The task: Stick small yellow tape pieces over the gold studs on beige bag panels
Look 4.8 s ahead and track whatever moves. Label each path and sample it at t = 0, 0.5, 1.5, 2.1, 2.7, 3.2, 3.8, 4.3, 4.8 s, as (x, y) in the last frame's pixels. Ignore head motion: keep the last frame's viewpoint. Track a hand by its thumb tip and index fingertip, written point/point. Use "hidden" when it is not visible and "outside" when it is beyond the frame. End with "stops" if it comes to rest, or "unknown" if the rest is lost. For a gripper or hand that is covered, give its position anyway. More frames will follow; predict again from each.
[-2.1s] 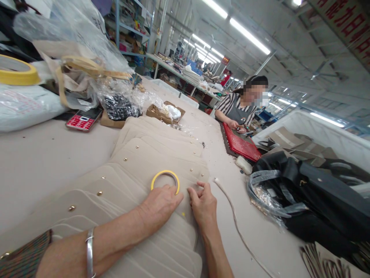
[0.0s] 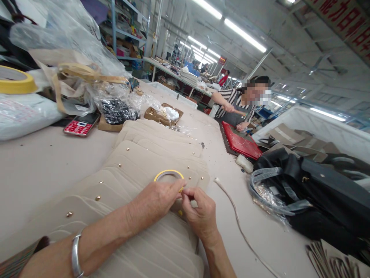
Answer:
thin yellow tape roll: (169, 181) (170, 182) (161, 185) (160, 188) (161, 187) (160, 187) (166, 180) stops
small yellow tape piece: hidden hidden hidden hidden (183, 197) (184, 200) (184, 205) (185, 210) (185, 210)
left hand: (178, 195)/(184, 189) (178, 194)/(177, 201) (166, 201)/(170, 206) (173, 207)/(168, 210) (171, 205)/(168, 208) (171, 204)/(169, 209) (174, 197)/(174, 203) (175, 196)/(186, 182) (177, 195)/(180, 198)
right hand: (187, 196)/(181, 197) (191, 190)/(190, 195) (183, 201)/(180, 207) (182, 201)/(179, 207) (187, 196)/(186, 198) (190, 206)/(188, 210) (185, 203)/(182, 210) (189, 195)/(185, 191) (189, 196)/(182, 198)

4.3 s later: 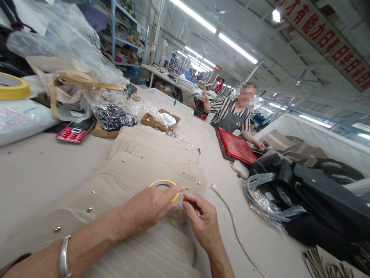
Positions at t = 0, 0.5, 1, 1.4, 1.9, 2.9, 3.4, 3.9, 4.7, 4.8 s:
thin yellow tape roll: (164, 192) (166, 190) (164, 187) (161, 184) (161, 186) (160, 179) (156, 174) (162, 182) (161, 185) (163, 183)
left hand: (172, 204)/(183, 189) (174, 204)/(177, 206) (172, 202)/(173, 210) (165, 198)/(170, 203) (165, 201)/(170, 207) (166, 190)/(169, 196) (159, 188)/(167, 191) (172, 197)/(184, 188) (170, 196)/(172, 203) (172, 197)/(173, 205)
right hand: (187, 203)/(182, 199) (186, 205)/(179, 207) (178, 198)/(179, 206) (194, 191)/(190, 194) (188, 193)/(185, 199) (185, 196)/(182, 201) (195, 197)/(186, 182) (185, 197)/(179, 191) (182, 198)/(176, 201) (182, 195)/(179, 200)

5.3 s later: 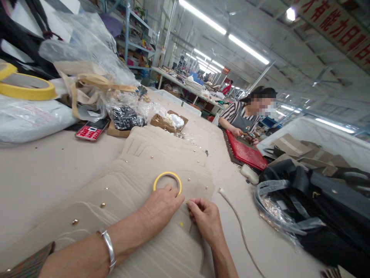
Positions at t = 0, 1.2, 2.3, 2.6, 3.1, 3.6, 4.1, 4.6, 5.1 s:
thin yellow tape roll: (168, 185) (170, 183) (172, 186) (165, 186) (164, 187) (159, 168) (162, 172) (167, 174) (166, 181)
small yellow tape piece: hidden hidden hidden (186, 186) (187, 191) (189, 196) (191, 201) stops
left hand: (176, 202)/(177, 206) (176, 197)/(181, 202) (178, 198)/(180, 205) (172, 200)/(177, 202) (171, 200)/(176, 204) (166, 179)/(170, 180) (169, 184)/(173, 187) (172, 187)/(176, 190) (173, 196)/(175, 201)
right hand: (190, 201)/(188, 207) (186, 206)/(185, 221) (193, 190)/(191, 197) (189, 186)/(187, 190) (190, 187)/(192, 182) (189, 187)/(185, 192) (198, 199)/(194, 198) (197, 201)/(196, 199) (196, 192)/(201, 185)

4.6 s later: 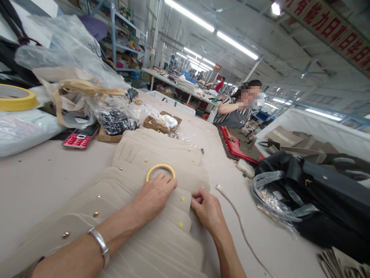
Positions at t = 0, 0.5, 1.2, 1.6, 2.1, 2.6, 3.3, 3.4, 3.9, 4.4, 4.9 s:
thin yellow tape roll: (161, 176) (161, 183) (165, 182) (168, 185) (167, 184) (173, 191) (170, 189) stops
left hand: (168, 188)/(172, 192) (169, 197)/(171, 202) (175, 195)/(183, 184) (176, 196)/(183, 182) (177, 196)/(181, 195) (184, 199)/(184, 206) (175, 204)/(180, 208) (176, 205)/(180, 209) (178, 203)/(181, 210) (177, 204)/(180, 211) (180, 198)/(189, 185)
right hand: (194, 200)/(193, 199) (193, 191)/(197, 184) (192, 183)/(192, 185) (190, 193)/(186, 189) (188, 196)/(181, 198) (195, 190)/(195, 195) (191, 201)/(192, 206) (191, 202)/(190, 207) (190, 201)/(188, 198) (190, 201)/(187, 205) (193, 199)/(188, 197)

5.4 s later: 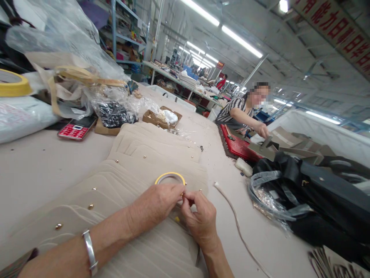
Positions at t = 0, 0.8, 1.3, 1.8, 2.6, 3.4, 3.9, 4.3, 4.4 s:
thin yellow tape roll: (170, 184) (162, 182) (159, 181) (158, 172) (82, 143) (61, 162) stops
stack of beige studded bag panels: (124, 230) (124, 230) (124, 230) (124, 230) (124, 230) (106, 264) outside outside outside
left hand: (178, 197)/(180, 201) (171, 196)/(173, 199) (167, 193)/(171, 196) (168, 184)/(170, 188) (101, 155)/(111, 140) (73, 166)/(83, 154) unknown
right hand: (190, 198)/(184, 201) (187, 184)/(185, 188) (191, 185)/(189, 184) (187, 184)/(184, 186) (195, 190)/(193, 183) (171, 188)/(178, 192) (128, 223)/(131, 209) outside outside

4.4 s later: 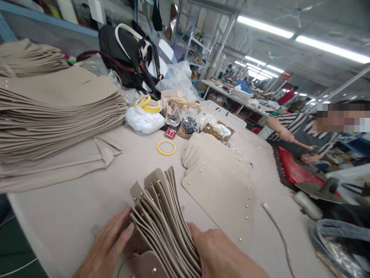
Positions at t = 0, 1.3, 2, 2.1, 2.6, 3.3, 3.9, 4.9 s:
stack of beige studded bag panels: (162, 236) outside outside outside outside (198, 256) (195, 267) (187, 216)
left hand: (133, 269)/(129, 227) outside/(122, 247) outside outside outside outside/(170, 231) unknown
right hand: outside/(182, 241) outside/(196, 243) outside outside/(161, 270) outside outside/(197, 241) outside/(259, 251) unknown

